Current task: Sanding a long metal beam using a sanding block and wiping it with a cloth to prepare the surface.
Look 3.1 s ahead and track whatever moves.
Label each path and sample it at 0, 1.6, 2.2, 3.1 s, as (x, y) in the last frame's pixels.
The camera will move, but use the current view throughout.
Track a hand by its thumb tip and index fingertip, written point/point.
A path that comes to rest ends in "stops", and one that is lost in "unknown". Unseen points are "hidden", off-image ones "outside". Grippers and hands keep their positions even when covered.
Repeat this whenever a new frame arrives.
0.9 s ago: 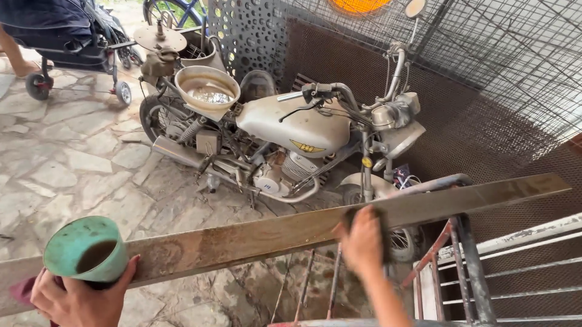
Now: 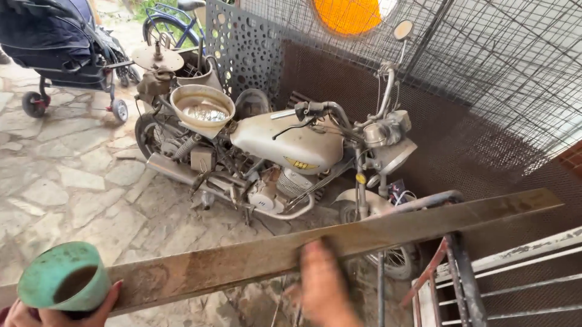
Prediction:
black sanding pad: (321, 263) (372, 231) (274, 266) (366, 227)
left hand: (120, 278)/(48, 282) (120, 276)/(50, 275) (119, 280)/(39, 288) (115, 280)/(65, 289)
right hand: (291, 282)/(307, 246) (327, 227)/(352, 207) (245, 284)/(242, 245) (331, 213)/(356, 205)

